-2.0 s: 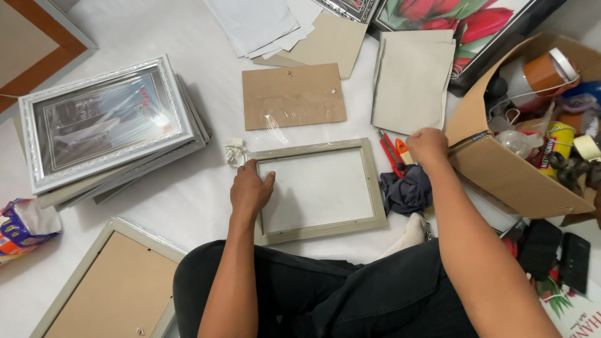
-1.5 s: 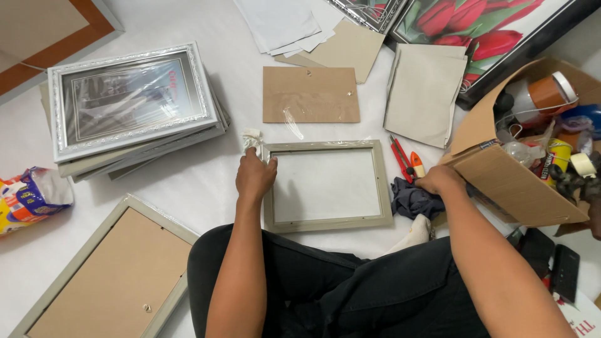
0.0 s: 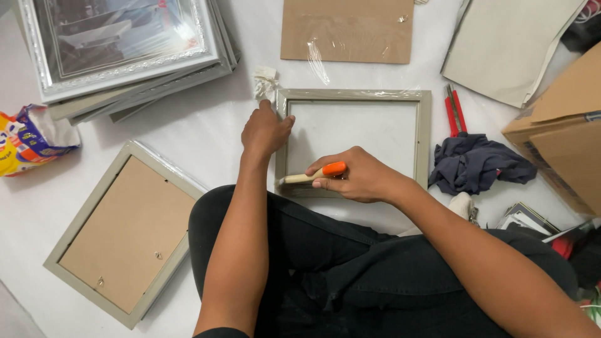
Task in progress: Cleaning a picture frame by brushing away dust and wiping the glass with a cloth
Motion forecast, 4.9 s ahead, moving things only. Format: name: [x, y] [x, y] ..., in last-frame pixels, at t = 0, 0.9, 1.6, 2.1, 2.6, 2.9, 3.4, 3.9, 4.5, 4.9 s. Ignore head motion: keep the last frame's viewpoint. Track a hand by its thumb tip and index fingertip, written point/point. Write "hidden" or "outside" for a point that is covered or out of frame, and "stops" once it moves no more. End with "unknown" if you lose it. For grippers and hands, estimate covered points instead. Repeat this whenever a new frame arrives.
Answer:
paintbrush with orange-tipped wooden handle: [310, 177] [327, 157] [398, 132] [365, 142] [344, 139] [355, 135] [347, 126] [446, 121] [317, 123] [362, 115]
left hand: [291, 119]/[268, 108] [293, 118]/[270, 107] [295, 118]/[271, 105] [294, 118]/[274, 106] [293, 120]/[275, 108] [293, 120]/[277, 108] [293, 121]/[278, 109] [295, 120]/[282, 108] stops
right hand: [318, 183]/[310, 176] [334, 159]/[330, 146] [415, 124]/[409, 122] [381, 137]/[377, 131] [364, 136]/[357, 126] [372, 135]/[367, 126] [369, 130]/[360, 117] [463, 102]/[463, 113] [335, 136]/[331, 118] [374, 129]/[375, 116]

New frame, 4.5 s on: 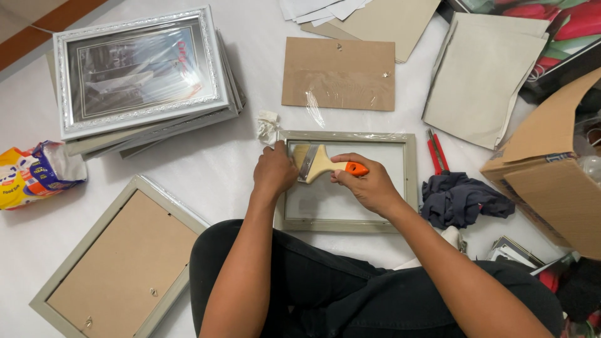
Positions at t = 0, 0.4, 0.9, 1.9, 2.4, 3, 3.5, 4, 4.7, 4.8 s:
paintbrush with orange-tipped wooden handle: [321, 164] [360, 158] [417, 150] [407, 183] [333, 198] [364, 184] [316, 168] [318, 170] [392, 184] [415, 175]
right hand: [336, 175]/[332, 159] [370, 169]/[370, 158] [433, 155]/[432, 143] [414, 180]/[417, 176] [350, 205]/[341, 195] [373, 189]/[373, 176] [329, 176]/[326, 166] [333, 172]/[327, 163] [399, 183]/[400, 180] [418, 173]/[419, 170]

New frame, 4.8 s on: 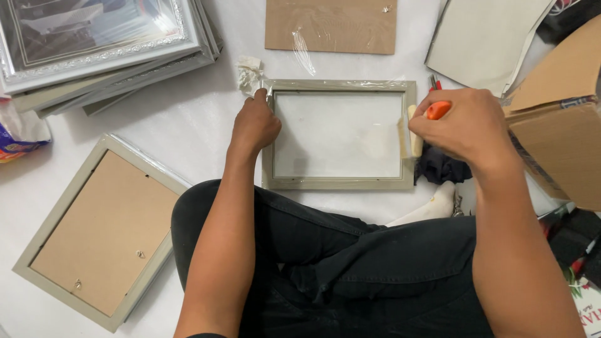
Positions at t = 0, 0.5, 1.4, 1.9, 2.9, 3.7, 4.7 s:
paintbrush with orange-tipped wooden handle: [417, 128] [419, 86] [347, 140] [298, 148] [410, 130] [350, 122] [345, 140]
left hand: [265, 118]/[262, 94] [264, 118]/[261, 94] [269, 120]/[263, 96] [268, 117]/[262, 96] [266, 110]/[265, 95] [242, 74]/[231, 72] [261, 91]/[248, 79]
right hand: [421, 126]/[422, 121] [434, 84]/[434, 78] [371, 122]/[368, 120] [300, 145]/[300, 135] [419, 111]/[427, 125] [351, 148]/[341, 130] [357, 140]/[360, 126]

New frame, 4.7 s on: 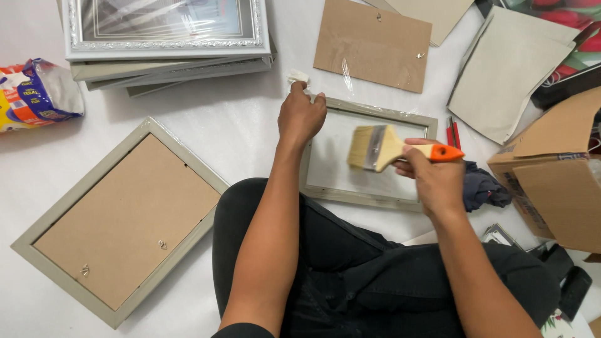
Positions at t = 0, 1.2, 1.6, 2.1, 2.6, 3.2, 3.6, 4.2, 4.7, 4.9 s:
paintbrush with orange-tipped wooden handle: [393, 149] [415, 165] [336, 169] [438, 164] [379, 152] [411, 163] [334, 120] [351, 124] [404, 144] [397, 129]
left hand: [320, 98]/[302, 88] [318, 97]/[302, 85] [320, 101]/[305, 87] [358, 134]/[340, 99] [366, 168]/[354, 135] [423, 169]/[399, 166] [338, 130]/[323, 111] [357, 134]/[341, 131] [407, 152]/[395, 146] [407, 131]/[395, 136]
right hand: [406, 149]/[406, 140] [424, 170]/[416, 159] [351, 174]/[344, 164] [450, 163]/[447, 153] [398, 175]/[393, 154] [487, 129]/[482, 121] [484, 123]/[475, 117] [500, 114]/[495, 113] [514, 111]/[508, 107] [533, 109]/[527, 104]

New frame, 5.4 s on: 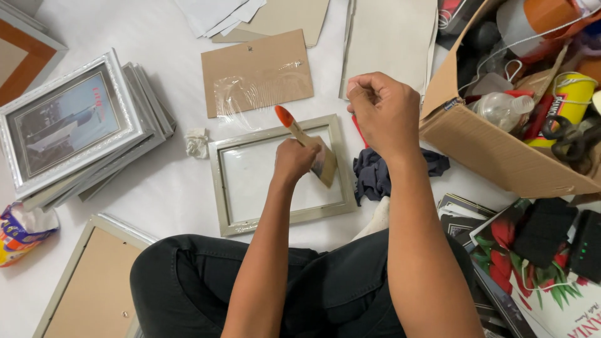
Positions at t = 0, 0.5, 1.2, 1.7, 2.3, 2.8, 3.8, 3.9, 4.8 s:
paintbrush with orange-tipped wooden handle: [313, 147] [279, 155] [255, 161] [338, 148] [311, 188] [239, 179] [291, 177] [298, 181] [229, 197]
left hand: [318, 149]/[310, 158] [282, 171]/[274, 145] [249, 162]/[247, 151] [333, 155]/[335, 137] [318, 195]/[308, 180] [250, 182]/[242, 172] [297, 185]/[296, 188] [300, 189]/[297, 193] [147, 139]/[161, 132]
right hand: [354, 89]/[348, 89] [362, 91]/[355, 88] [345, 104]/[340, 103] [347, 104]/[343, 104] [355, 112]/[352, 113] [345, 125]/[342, 123] [284, 180]/[296, 156] [287, 181]/[296, 175] [235, 200]/[232, 192]

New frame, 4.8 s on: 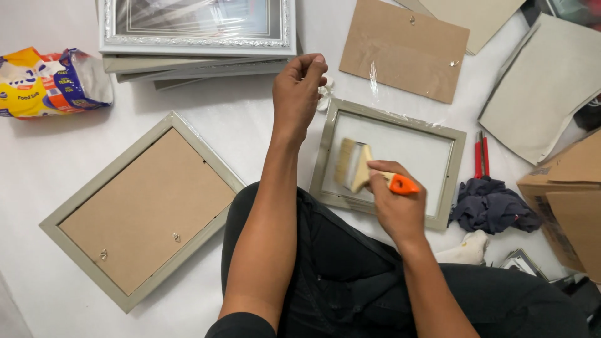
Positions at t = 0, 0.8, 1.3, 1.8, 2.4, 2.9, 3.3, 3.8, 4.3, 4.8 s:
paintbrush with orange-tipped wooden handle: [364, 170] [355, 149] [449, 165] [344, 180] [378, 182] [459, 208] [352, 174] [444, 168] [404, 146] [536, 142]
left hand: [321, 63]/[325, 62] [328, 62]/[331, 63] [329, 65]/[334, 65] [331, 67]/[335, 69] [335, 70]/[338, 71] [334, 67]/[335, 67] [337, 71]/[333, 72] [341, 72]/[335, 71] [340, 72]/[329, 69] [331, 105]/[333, 95]
right hand: [374, 176]/[369, 165] [364, 144]/[357, 137] [465, 161]/[458, 158] [350, 189]/[344, 179] [372, 197]/[367, 188] [469, 209]/[464, 207] [361, 178]/[357, 172] [443, 172]/[441, 163] [420, 142]/[418, 135] [527, 170]/[525, 152]

